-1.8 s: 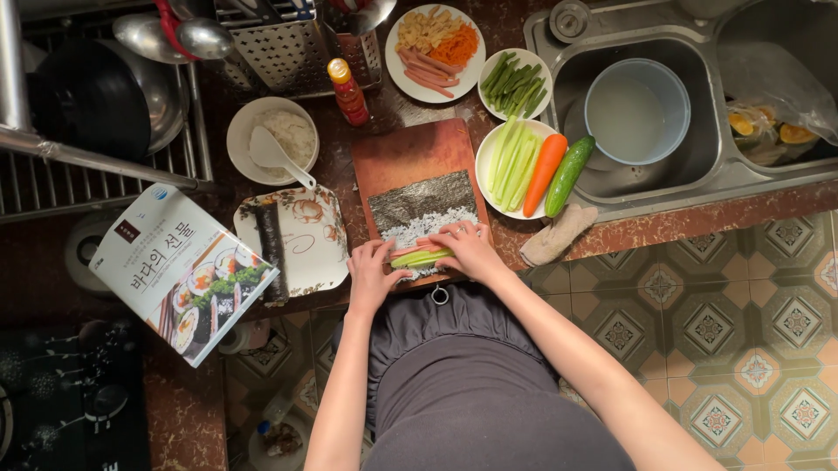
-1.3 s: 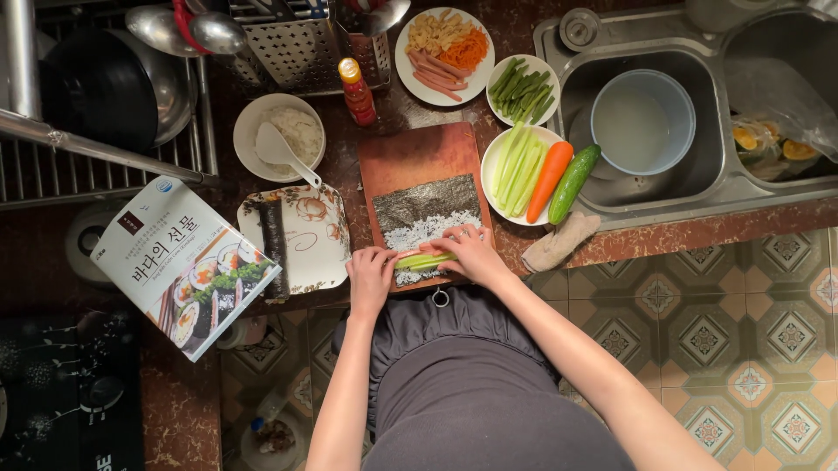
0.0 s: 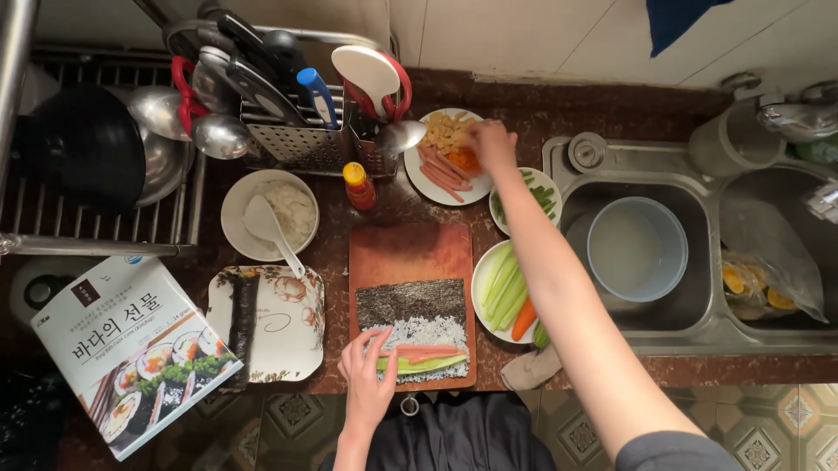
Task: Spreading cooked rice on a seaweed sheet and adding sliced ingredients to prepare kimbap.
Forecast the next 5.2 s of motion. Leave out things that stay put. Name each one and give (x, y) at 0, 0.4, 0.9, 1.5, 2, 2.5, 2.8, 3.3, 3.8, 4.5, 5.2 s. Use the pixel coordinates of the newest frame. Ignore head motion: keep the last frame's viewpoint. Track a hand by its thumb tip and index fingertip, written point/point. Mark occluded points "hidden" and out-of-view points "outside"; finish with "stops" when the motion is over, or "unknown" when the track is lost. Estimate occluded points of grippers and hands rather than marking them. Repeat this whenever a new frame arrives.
yellow egg strip: (470, 136) (478, 173) (393, 344) (394, 347) stops
yellow egg strip: hidden hidden hidden hidden hidden hidden hidden hidden (451, 129) (419, 341) (428, 340)
left hand: (395, 356)/(389, 331) (385, 339)/(383, 318) (374, 346)/(374, 332) (388, 355)/(388, 345) (383, 363)/(386, 350) (395, 357)/(397, 347) (398, 347)/(400, 333) (444, 306)/(446, 286) (409, 335)/(412, 321) (411, 334)/(421, 321) (418, 354)/(420, 348)
right hand: (466, 144)/(468, 133) (486, 180)/(485, 174) (399, 349)/(400, 340) (411, 349)/(406, 339) (410, 353)/(407, 342) (426, 337)/(421, 326) (485, 230)/(483, 221) (441, 142)/(438, 127) (457, 128)/(457, 120) (431, 356)/(427, 344) (440, 355)/(438, 348)

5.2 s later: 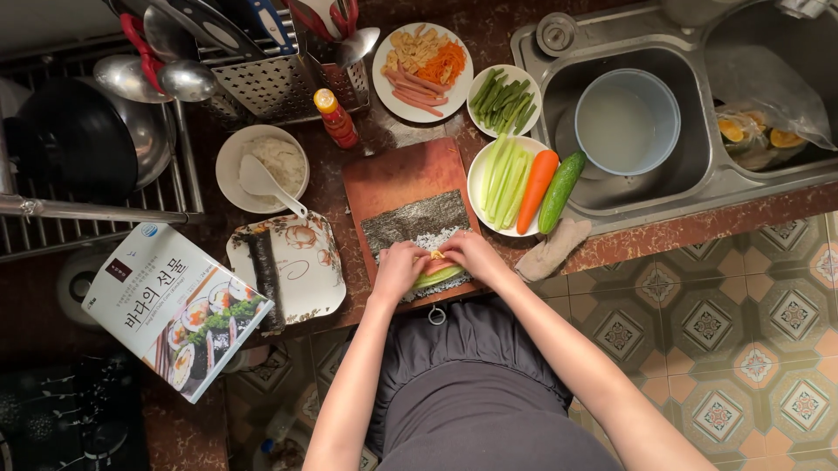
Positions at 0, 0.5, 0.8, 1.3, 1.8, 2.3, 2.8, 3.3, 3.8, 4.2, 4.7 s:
yellow egg strip: hidden hidden hidden hidden (451, 218) (460, 244) (464, 246) (457, 247) (446, 247) hidden hidden
left hand: (426, 260)/(427, 255) (419, 258)/(418, 251) (414, 256)/(414, 249) (404, 259)/(402, 251) (412, 250)/(412, 239) (453, 249)/(457, 239) (457, 256)/(457, 252) (458, 263)/(458, 254) (424, 300)/(412, 263) (430, 294)/(425, 265) (432, 291)/(426, 267)
right hand: (446, 255)/(443, 250) (442, 116)/(440, 110) (402, 53)/(393, 43) (395, 58)/(390, 48) (450, 216)/(449, 207) (468, 253)/(463, 242) (475, 252)/(467, 240) (470, 254)/(461, 239) (465, 285)/(454, 251) (453, 287)/(441, 255) (450, 287)/(438, 260)

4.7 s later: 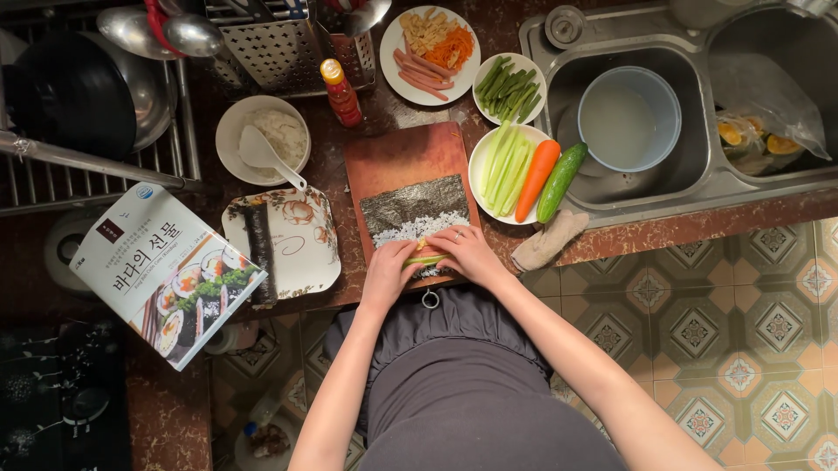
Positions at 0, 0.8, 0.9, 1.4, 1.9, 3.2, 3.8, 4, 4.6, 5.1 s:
green bean piece: hidden hidden hidden hidden hidden (393, 236) (398, 239) (402, 239) (415, 235) (419, 235)
green bean piece: hidden hidden hidden hidden hidden (398, 229) (398, 228) (400, 220) (435, 227) (445, 225)
left hand: (420, 266)/(416, 242) (383, 253)/(384, 237) (393, 253)/(393, 239) (399, 242)/(396, 222) (402, 237)/(393, 216) (389, 223)/(393, 216) (382, 231)/(385, 227) (385, 238)/(386, 233) (408, 239)/(412, 229) (404, 241)/(413, 230)
right hand: (439, 264)/(428, 236) (445, 257)/(435, 231) (446, 252)/(435, 227) (539, 126)/(538, 107) (516, 95)/(508, 72) (414, 229)/(406, 219) (409, 228)/(407, 223) (413, 221)/(410, 215) (448, 225)/(446, 220) (458, 219)/(447, 214)

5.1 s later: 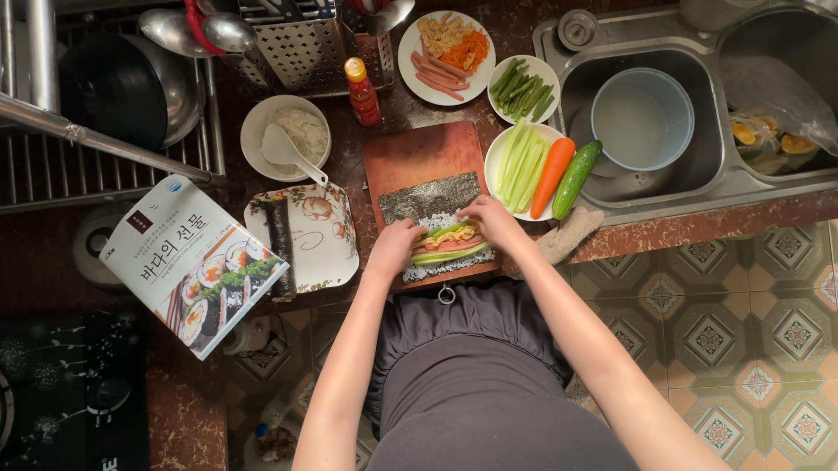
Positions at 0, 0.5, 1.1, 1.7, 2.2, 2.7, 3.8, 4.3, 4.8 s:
green bean piece: hidden hidden hidden hidden (526, 107) (439, 230) stops
left hand: (415, 241)/(425, 231) (432, 239)/(435, 231) (435, 233)/(437, 228) (430, 235)/(433, 224) (402, 219)/(402, 206) (419, 215)/(424, 206) (433, 246)/(430, 217) (435, 244)/(428, 213) (432, 213)/(415, 186)
right hand: (469, 221)/(458, 215) (474, 223)/(465, 221) (480, 222)/(475, 214) (530, 115)/(523, 108) (531, 102)/(531, 96) (448, 218)/(446, 215) (457, 234)/(446, 223) (459, 211)/(448, 201) (471, 47)/(465, 32)

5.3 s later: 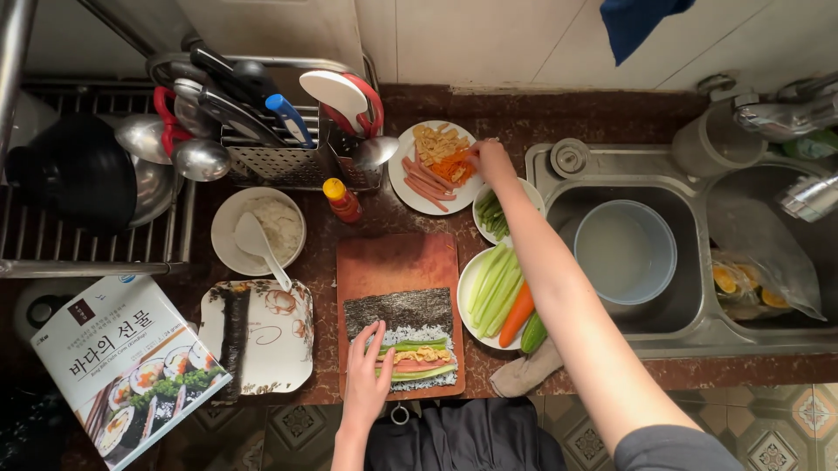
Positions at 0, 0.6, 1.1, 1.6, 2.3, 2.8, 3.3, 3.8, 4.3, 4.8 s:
bunch of shredded carrot: (465, 160) (430, 251) (383, 357) (384, 362) (381, 356) (380, 348) stops
bunch of shredded carrot: hidden hidden hidden hidden hidden (475, 176) (468, 163) (469, 149) (426, 302) (407, 358)
left hand: (392, 350)/(383, 322) (354, 342)/(348, 317) (366, 355)/(376, 342) (379, 361)/(380, 348) (361, 355)/(379, 342) (356, 353)/(363, 332) (361, 356)/(359, 332) (354, 361)/(356, 337) (351, 351)/(354, 327) (407, 372)/(411, 349)
right hand: (468, 160)/(469, 152) (438, 251)/(437, 242) (384, 351)/(381, 339) (385, 352)/(390, 341) (401, 344)/(390, 333) (489, 184)/(487, 172) (474, 166)/(475, 162) (483, 146)/(486, 135) (443, 306)/(441, 293) (418, 360)/(417, 350)

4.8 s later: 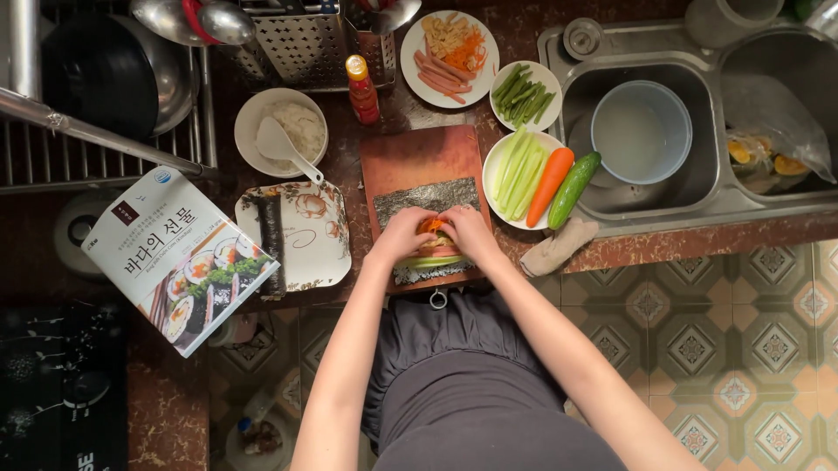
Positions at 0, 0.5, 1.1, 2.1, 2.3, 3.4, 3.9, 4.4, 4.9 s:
bunch of shredded carrot: (406, 218) (406, 218) (406, 218) (418, 234) (409, 236) stops
left hand: (434, 237)/(435, 216) (429, 232)/(433, 221) (420, 222)/(424, 211) (411, 234)/(412, 229) (402, 235)/(405, 227) (384, 219)/(391, 211) (397, 234)/(402, 231) (390, 235)/(399, 228) (382, 237)/(392, 232)
right hand: (443, 226)/(441, 218) (467, 228)/(461, 212) (463, 216)/(460, 211) (429, 232)/(429, 225) (437, 230)/(436, 224) (471, 218)/(460, 214) (447, 231)/(434, 219) (453, 221)/(444, 212) (438, 224)/(422, 213)

